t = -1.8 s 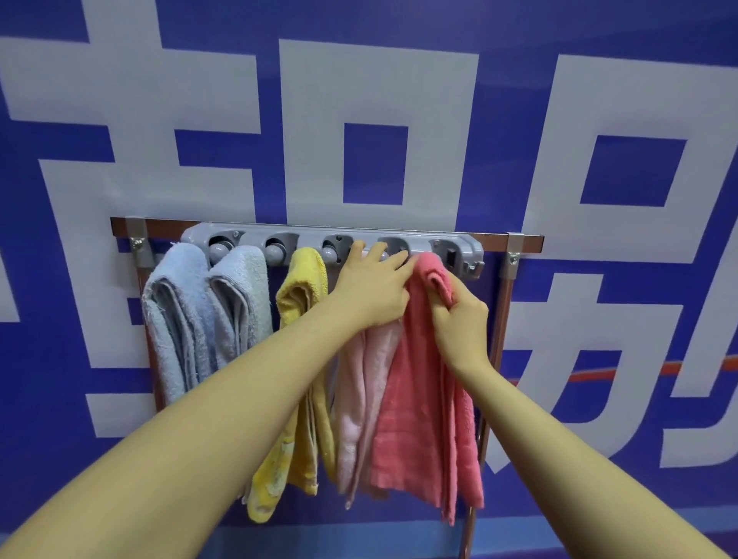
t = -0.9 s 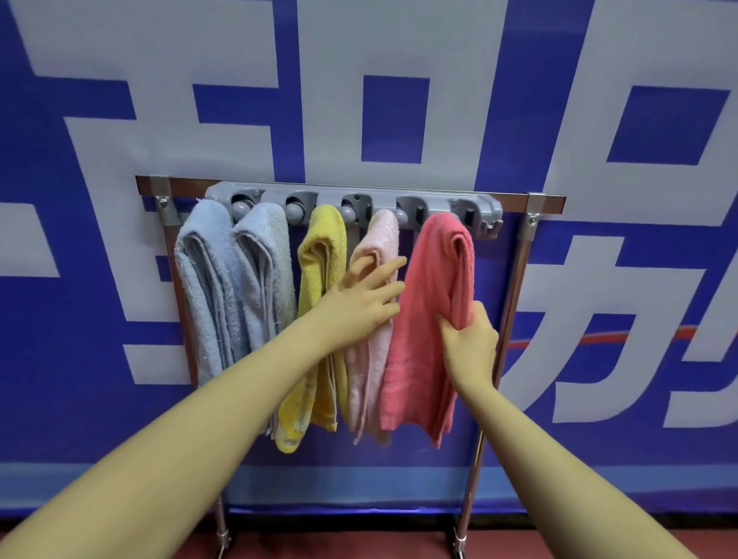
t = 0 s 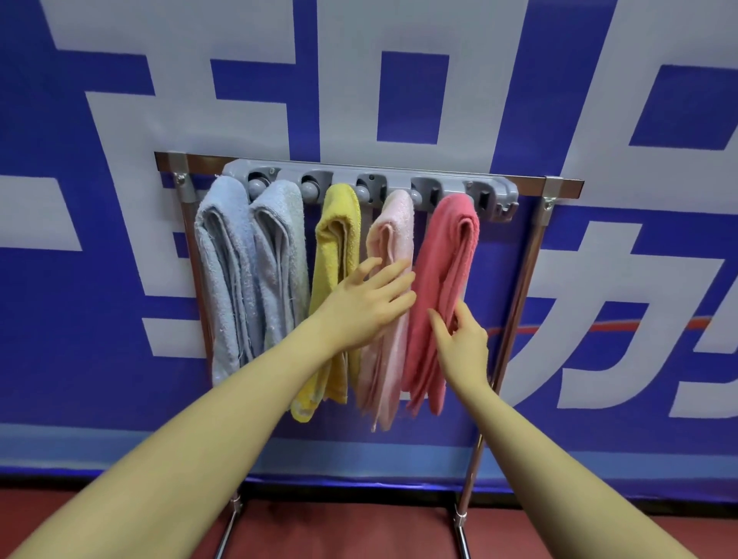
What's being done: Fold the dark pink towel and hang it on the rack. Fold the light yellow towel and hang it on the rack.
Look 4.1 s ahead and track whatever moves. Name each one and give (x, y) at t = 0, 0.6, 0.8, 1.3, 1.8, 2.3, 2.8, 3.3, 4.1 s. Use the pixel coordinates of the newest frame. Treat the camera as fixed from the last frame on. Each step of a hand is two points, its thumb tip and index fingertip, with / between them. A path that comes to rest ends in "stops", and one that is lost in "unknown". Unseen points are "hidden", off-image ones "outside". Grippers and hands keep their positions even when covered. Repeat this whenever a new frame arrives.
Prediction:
dark pink towel: (439, 297) (473, 442) stops
left hand: (393, 297)/(399, 294) (349, 486)/(349, 457) (329, 544)/(327, 522) outside outside outside outside/(346, 549) (323, 472)/(324, 481) (298, 482)/(277, 501)
right hand: (432, 310)/(431, 302) (398, 472)/(400, 439) (372, 529)/(374, 501) outside outside outside (372, 509)/(364, 515) (415, 478)/(407, 485) (412, 404)/(390, 420)

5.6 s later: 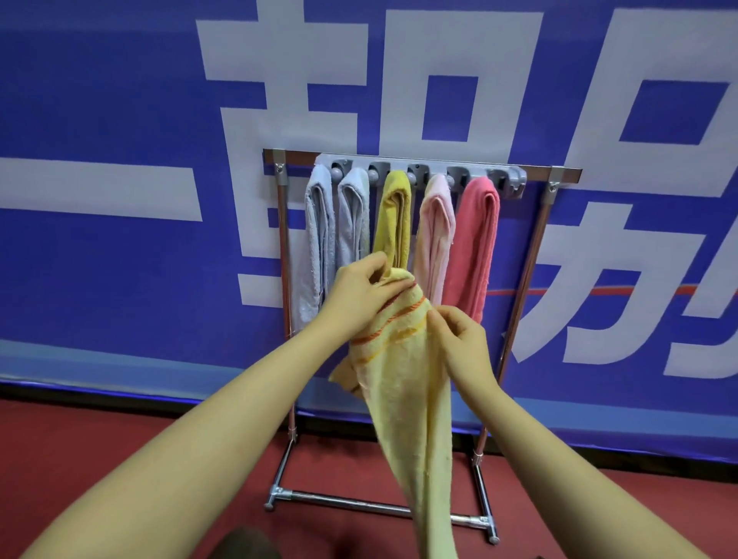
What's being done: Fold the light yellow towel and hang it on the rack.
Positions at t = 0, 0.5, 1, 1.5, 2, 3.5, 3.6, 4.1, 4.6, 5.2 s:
light yellow striped towel: (409, 409) (399, 412) (394, 418) (442, 408) (426, 420) (418, 423) (413, 422) (408, 421) (437, 427) (396, 425)
left hand: (412, 281)/(379, 290) (428, 273)/(422, 279) (411, 258)/(401, 289) (423, 300)/(421, 311) (416, 287)/(412, 298) (417, 298)/(418, 301) (423, 293)/(423, 296) (391, 314)/(386, 312) (383, 294)/(382, 297) (422, 313)/(421, 297)
right hand: (429, 312)/(420, 313) (406, 318)/(418, 287) (424, 283)/(415, 278) (463, 276)/(451, 274) (479, 280)/(462, 276) (432, 303)/(433, 289) (423, 307)/(422, 301) (457, 292)/(452, 297) (474, 308)/(469, 290) (432, 299)/(428, 301)

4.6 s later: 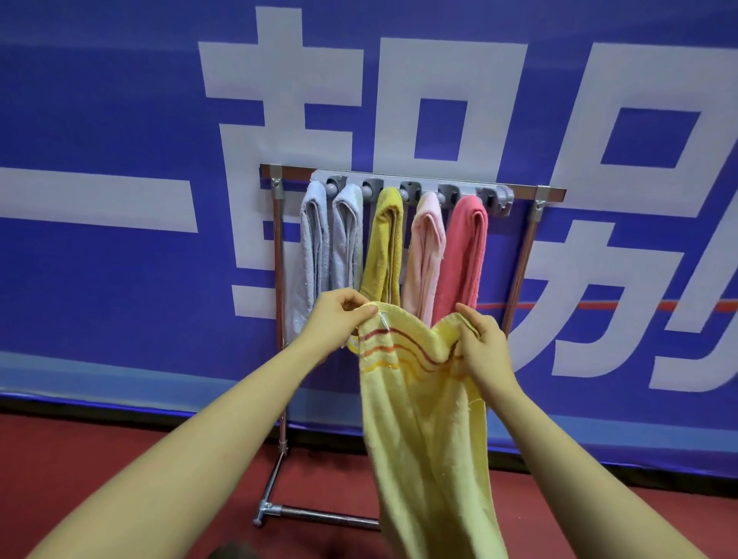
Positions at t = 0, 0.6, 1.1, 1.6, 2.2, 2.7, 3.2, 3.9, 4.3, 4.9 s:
light yellow striped towel: (427, 438) (386, 436) (401, 433) (395, 429) (383, 428) (400, 426) (392, 425) (435, 428) (435, 427) (428, 426)
left hand: (375, 307)/(374, 311) (412, 326)/(412, 311) (394, 312)/(397, 313) (396, 323)/(410, 308) (416, 308)/(413, 306) (408, 315)/(406, 316) (422, 309)/(414, 295) (408, 310)/(408, 314) (441, 316)/(441, 322) (384, 330)/(391, 326)
right hand: (463, 321)/(458, 304) (422, 313)/(418, 314) (424, 316)/(420, 314) (429, 309)/(426, 305) (424, 308)/(418, 310) (433, 303)/(428, 296) (445, 298)/(437, 289) (455, 300)/(448, 292) (470, 298)/(461, 292) (475, 305)/(466, 296)

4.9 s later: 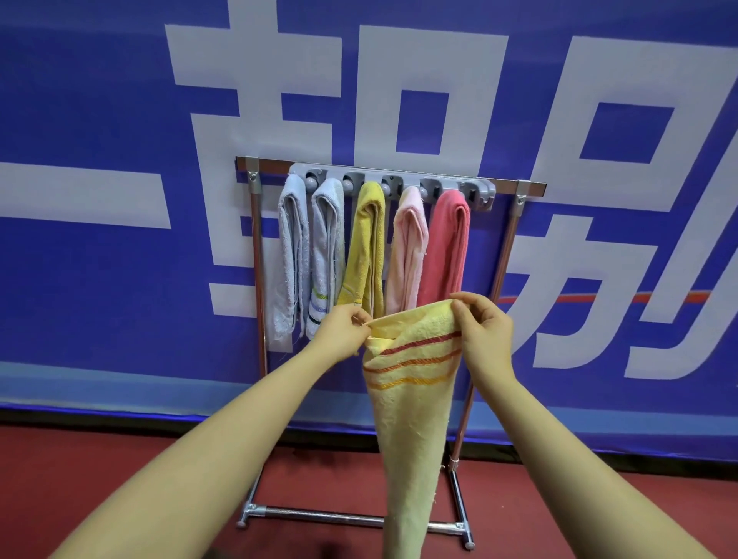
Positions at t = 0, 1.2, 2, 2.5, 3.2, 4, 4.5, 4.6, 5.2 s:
light yellow striped towel: (412, 426) (399, 427) (408, 425) (397, 424) (392, 425) (401, 416) (392, 403) (389, 395) (397, 378)
left hand: (366, 329)/(373, 325) (358, 304)/(369, 290) (367, 335)/(396, 317) (413, 313)/(412, 308) (414, 314)/(413, 309) (391, 294)/(390, 289) (400, 273)/(398, 263) (398, 276)/(394, 269) (400, 288)/(400, 280)
right hand: (458, 302)/(449, 293) (459, 301)/(459, 302) (456, 298)/(453, 297) (425, 302)/(422, 299) (423, 304)/(418, 295) (427, 295)/(426, 278) (432, 276)/(431, 265) (433, 263)/(433, 254) (457, 247)/(452, 249)

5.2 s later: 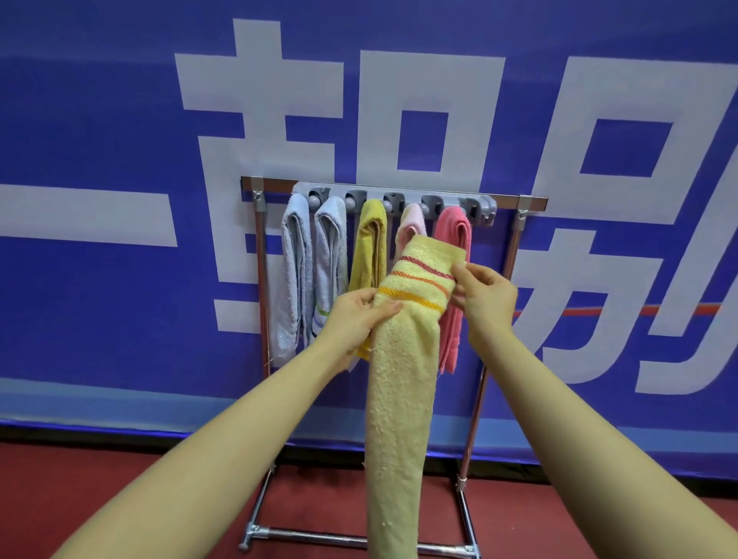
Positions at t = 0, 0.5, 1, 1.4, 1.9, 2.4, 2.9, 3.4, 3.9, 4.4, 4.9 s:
light yellow striped towel: (400, 398) (379, 393) (382, 379) (396, 403) (422, 381) (386, 384) (436, 394) (427, 376) (442, 392) (429, 375) (433, 394)
left hand: (401, 306)/(402, 299) (386, 277)/(387, 277) (370, 268)/(368, 274) (382, 305)/(396, 318) (415, 304)/(409, 304) (391, 277)/(387, 275) (416, 337)/(410, 322) (433, 286)/(428, 287) (434, 311)/(425, 288) (431, 285)/(428, 270) (428, 307)/(407, 272)
right hand: (458, 264)/(453, 266) (416, 320)/(400, 330) (400, 334)/(402, 325) (420, 303)/(420, 301) (455, 289)/(455, 273) (422, 322)/(422, 324) (449, 295)/(451, 293) (454, 324)/(477, 279) (463, 304)/(475, 296) (460, 316)/(488, 294) (452, 307)/(470, 298)

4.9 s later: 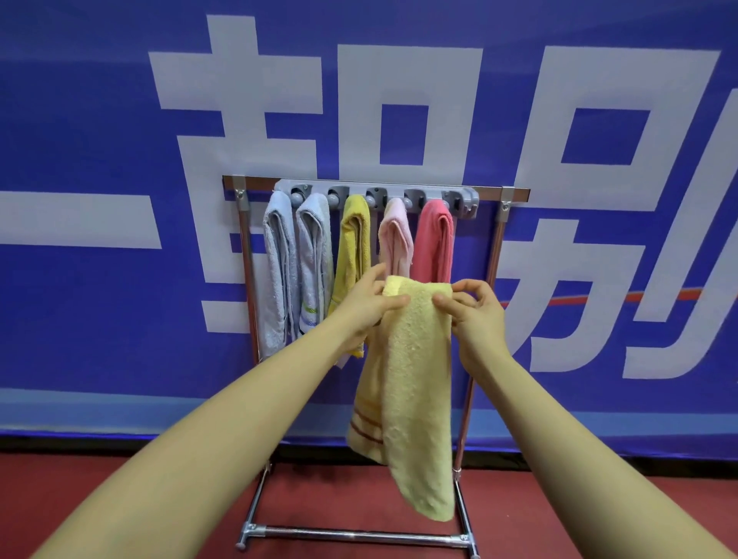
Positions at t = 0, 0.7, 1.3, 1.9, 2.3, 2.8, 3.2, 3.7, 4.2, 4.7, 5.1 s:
light yellow striped towel: (415, 386) (425, 380) (411, 376) (422, 362) (428, 370) (466, 324) (472, 273) (466, 274) (456, 287) (459, 280) (477, 287)
left hand: (409, 300)/(388, 266) (420, 282)/(416, 271) (412, 274)/(395, 262) (445, 280)/(441, 250) (440, 274)/(443, 268) (475, 230)/(484, 232) (475, 191)/(476, 197) (464, 195)/(464, 202) (463, 200)/(467, 205) (458, 228)/(445, 231) (464, 260)/(449, 252)
right hand: (432, 299)/(449, 290) (457, 291)/(456, 272) (436, 294)/(438, 294) (456, 286)/(437, 291) (464, 267)/(458, 273) (502, 224)/(495, 225) (495, 190)/(490, 193) (478, 206)/(475, 211) (484, 211)/(479, 214) (475, 238)/(474, 243) (501, 233)/(491, 230)

